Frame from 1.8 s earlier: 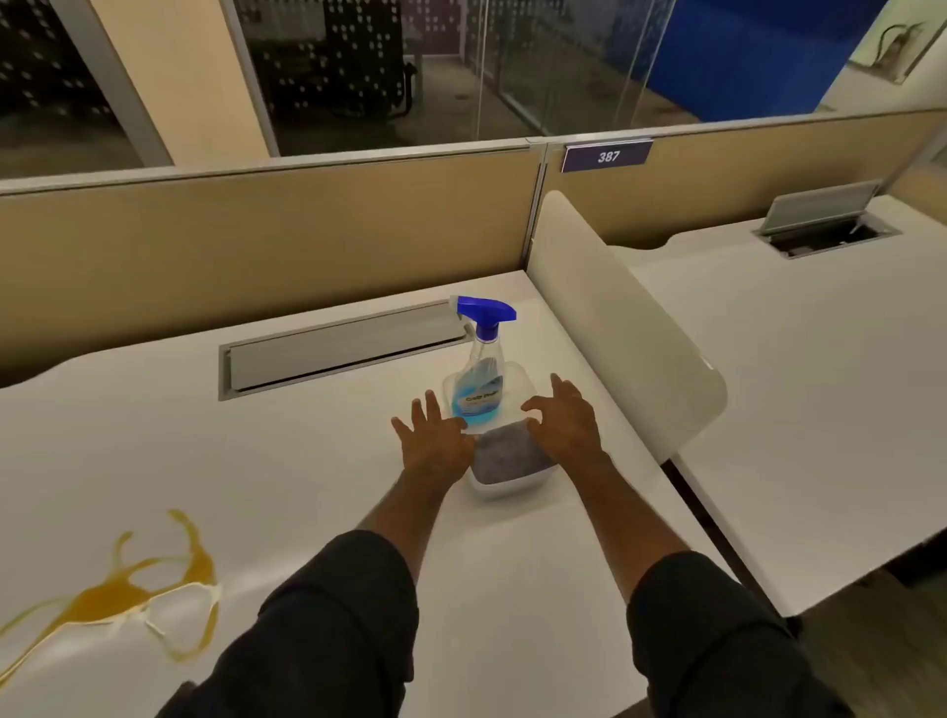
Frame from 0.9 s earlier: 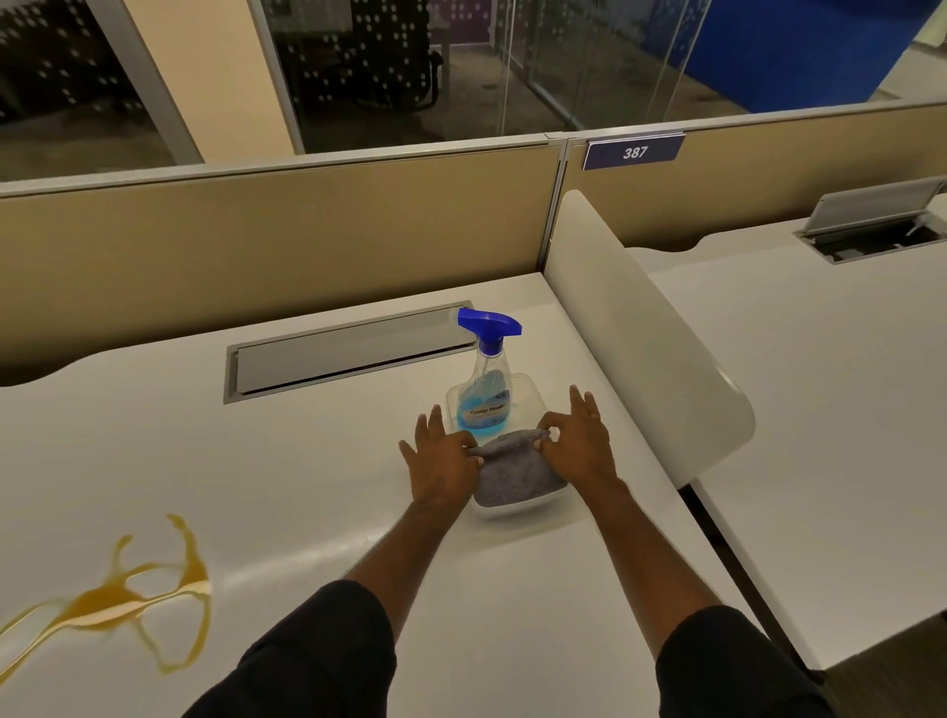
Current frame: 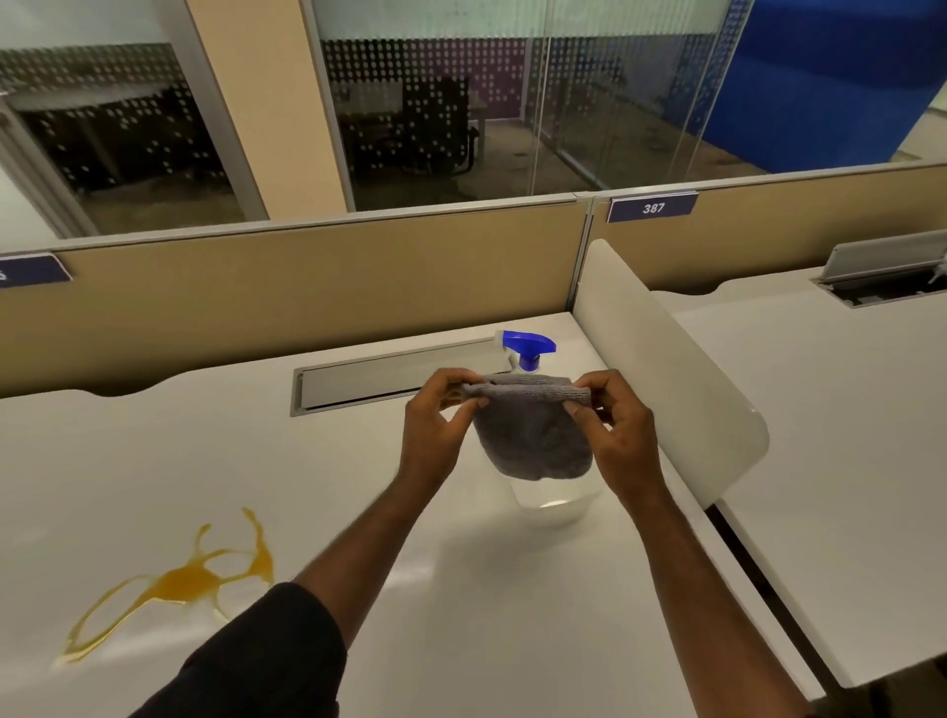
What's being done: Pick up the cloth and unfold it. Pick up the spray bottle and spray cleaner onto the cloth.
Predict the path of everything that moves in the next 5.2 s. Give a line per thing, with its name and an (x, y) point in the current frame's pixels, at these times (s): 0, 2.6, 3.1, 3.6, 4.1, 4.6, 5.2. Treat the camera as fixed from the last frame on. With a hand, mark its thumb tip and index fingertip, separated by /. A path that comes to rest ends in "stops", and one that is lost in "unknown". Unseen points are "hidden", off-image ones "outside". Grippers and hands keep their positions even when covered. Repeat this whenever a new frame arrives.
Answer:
gray cloth: (531, 425) hidden outside outside outside outside outside
spray bottle with blue nozzle: (525, 363) hidden outside outside (1, 713) (86, 692) (9, 689)

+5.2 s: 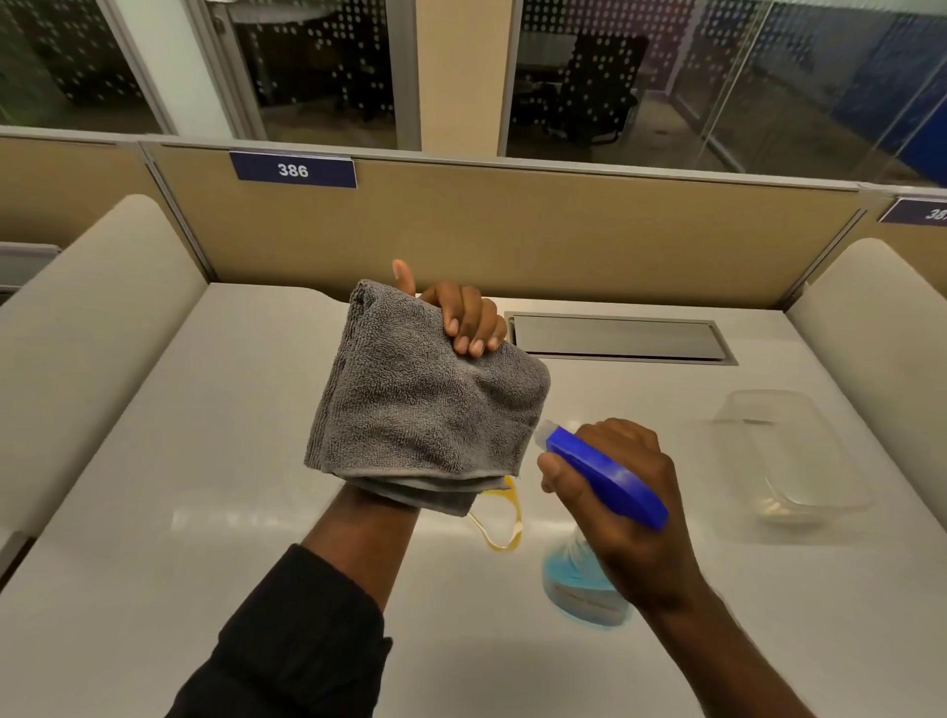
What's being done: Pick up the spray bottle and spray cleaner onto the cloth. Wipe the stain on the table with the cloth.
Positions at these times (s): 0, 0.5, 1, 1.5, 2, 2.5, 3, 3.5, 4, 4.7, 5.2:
gray cloth: (425, 400) (474, 393) (546, 378) (573, 372) (583, 364) (579, 370) (572, 372) (557, 381) (501, 437) (555, 442) (517, 406)
spray bottle with blue nozzle: (592, 548) (612, 536) (729, 475) (748, 381) (692, 365) (684, 364) stops
left hand: (433, 252)/(476, 335) (493, 258)/(527, 335) (557, 263)/(588, 327) (570, 276)/(613, 323) (575, 278)/(621, 321) (569, 286)/(615, 328) (560, 288)/(605, 330) (566, 289)/(593, 341) (528, 315)/(550, 369) (558, 397)/(548, 401) (517, 436)/(505, 423)
right hand: (552, 454)/(559, 485) (587, 462)/(589, 473) (755, 399)/(737, 400) (800, 307)/(792, 307) (718, 305)/(711, 309) (700, 304)/(703, 301) (693, 308)/(702, 291) (764, 382)/(770, 372) (607, 359)/(594, 354) (569, 396)/(580, 362) (562, 442)/(522, 467)

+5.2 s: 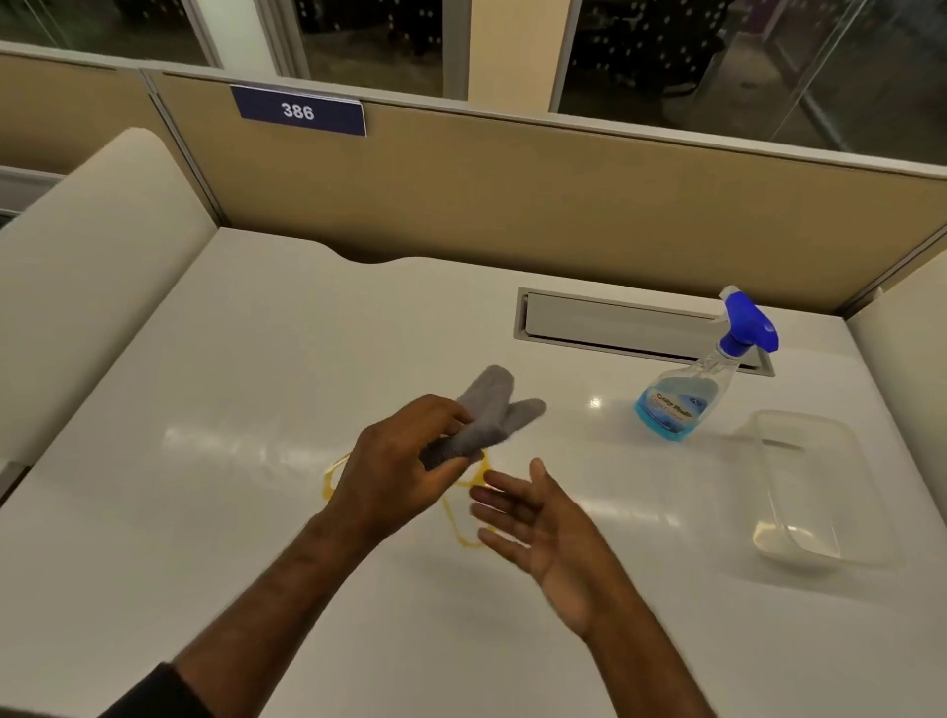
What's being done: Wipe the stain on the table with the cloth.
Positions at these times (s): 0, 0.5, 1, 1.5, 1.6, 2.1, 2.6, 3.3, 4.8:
gray cloth: (482, 416) (466, 482) (572, 388) (481, 448) (477, 453) (483, 463) (535, 496) (535, 512) (514, 456)
left hand: (477, 452)/(467, 434) (451, 540)/(456, 517) (335, 404)/(316, 375) (327, 399)/(307, 372) stops
right hand: (529, 462)/(487, 479) (519, 481)/(484, 468) (561, 391)/(562, 393) (453, 503)/(467, 453) (434, 506)/(462, 455) (446, 448)/(481, 417) (506, 486)/(533, 452) (508, 501)/(531, 467) (487, 449)/(504, 414)

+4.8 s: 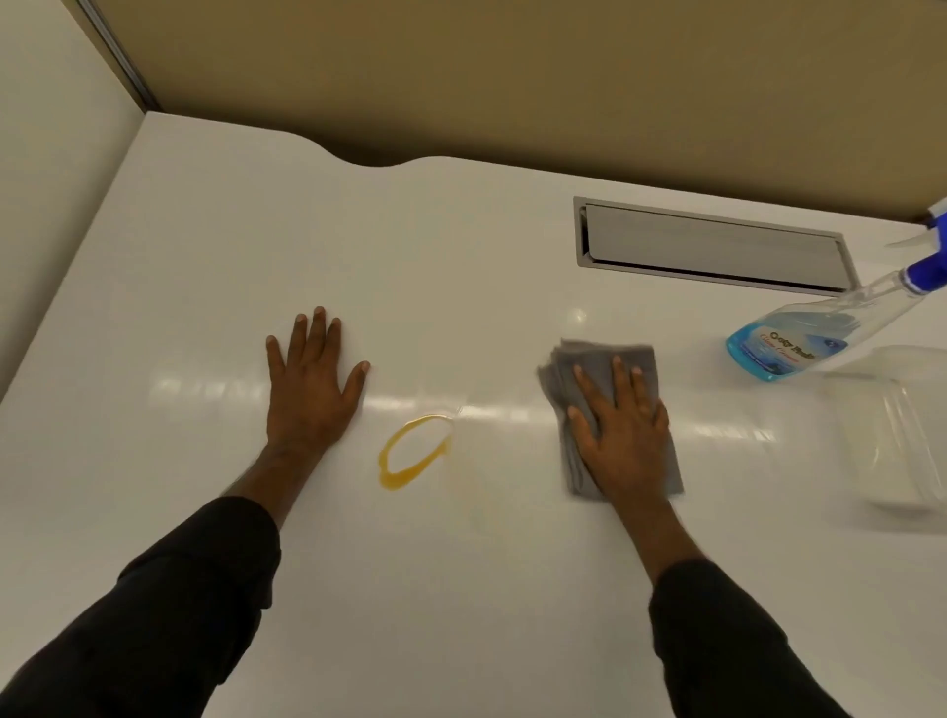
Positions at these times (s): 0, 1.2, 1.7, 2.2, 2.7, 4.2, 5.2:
gray cloth: (611, 419) (560, 488) (468, 389) (510, 524) (540, 357) (587, 483) (572, 477)
right hand: (576, 412)/(590, 366) (524, 494)/(526, 441) (432, 387)/(437, 338) (467, 543)/(464, 481) (507, 343)/(525, 304) (556, 482)/(566, 429) (540, 482)/(543, 427)

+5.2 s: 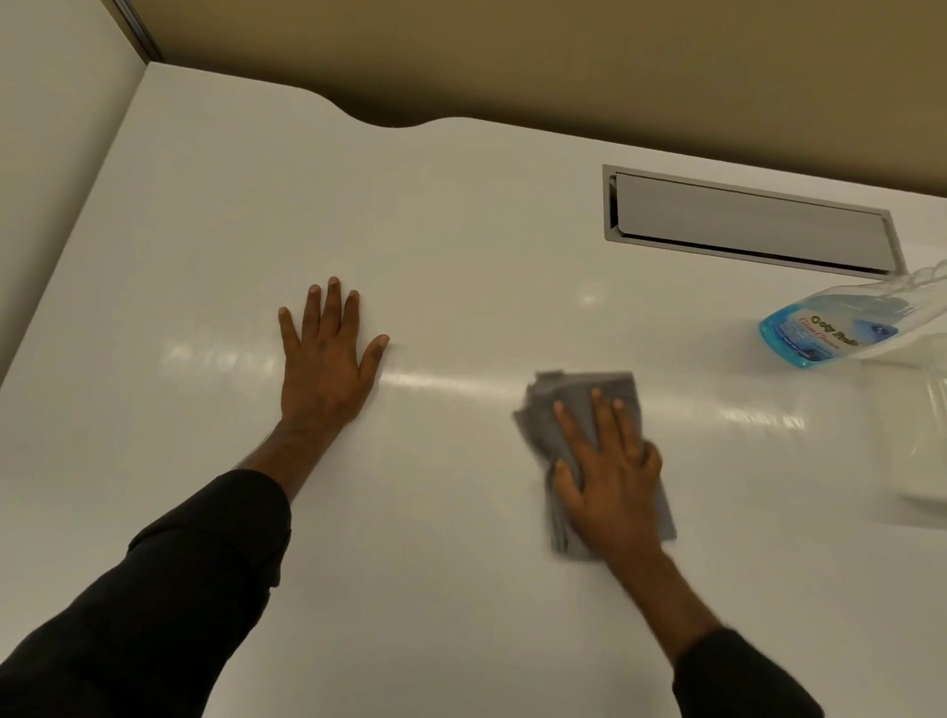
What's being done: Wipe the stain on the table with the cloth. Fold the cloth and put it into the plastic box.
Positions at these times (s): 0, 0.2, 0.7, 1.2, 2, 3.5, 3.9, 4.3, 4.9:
gray cloth: (595, 462) (554, 376) (516, 541) (605, 344) (538, 522) (556, 451) (526, 436) (559, 445) (593, 419)
left hand: (379, 338)/(347, 296) (374, 335)/(350, 295) (366, 332)/(350, 296) (366, 331)/(348, 296) (366, 331)/(348, 294) (494, 453)/(498, 495) (436, 370)/(505, 381) (517, 402)/(537, 384) (540, 380)/(538, 382)
right hand: (561, 466)/(565, 409) (513, 375)/(523, 324) (489, 571)/(467, 507) (566, 342)/(575, 294) (505, 552)/(485, 491) (572, 407)/(580, 404) (594, 462)/(599, 438) (675, 450)/(650, 427) (663, 407)/(651, 401)

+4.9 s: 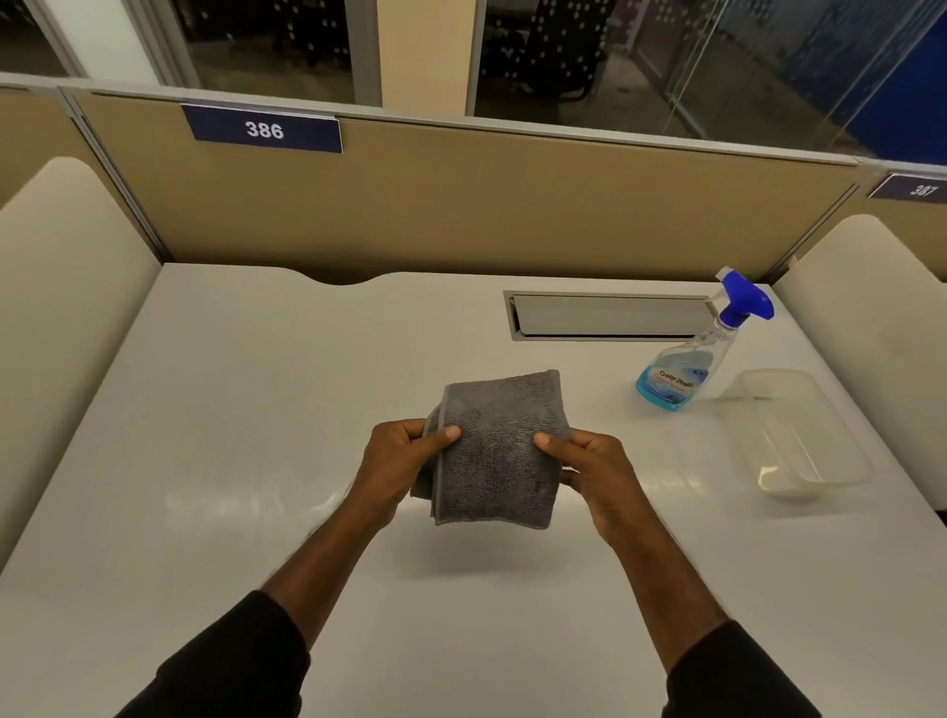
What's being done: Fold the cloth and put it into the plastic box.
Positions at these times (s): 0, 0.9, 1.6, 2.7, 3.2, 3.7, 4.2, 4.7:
gray cloth: (496, 450) (502, 399) (513, 372) (484, 488) (500, 489) (527, 489) (516, 459) (582, 456)
left hand: (456, 428)/(457, 433) (448, 378)/(456, 364) (442, 361)/(447, 335) (513, 480)/(530, 399) (507, 458)/(489, 428) (527, 442)/(521, 420) (494, 398)/(490, 401) (539, 434)/(532, 391)
right hand: (537, 434)/(529, 431) (565, 391)/(558, 372) (581, 369)/(579, 345) (523, 397)/(520, 370) (526, 455)/(582, 382) (558, 449)/(594, 374) (593, 474)/(578, 440) (617, 475)/(643, 440)

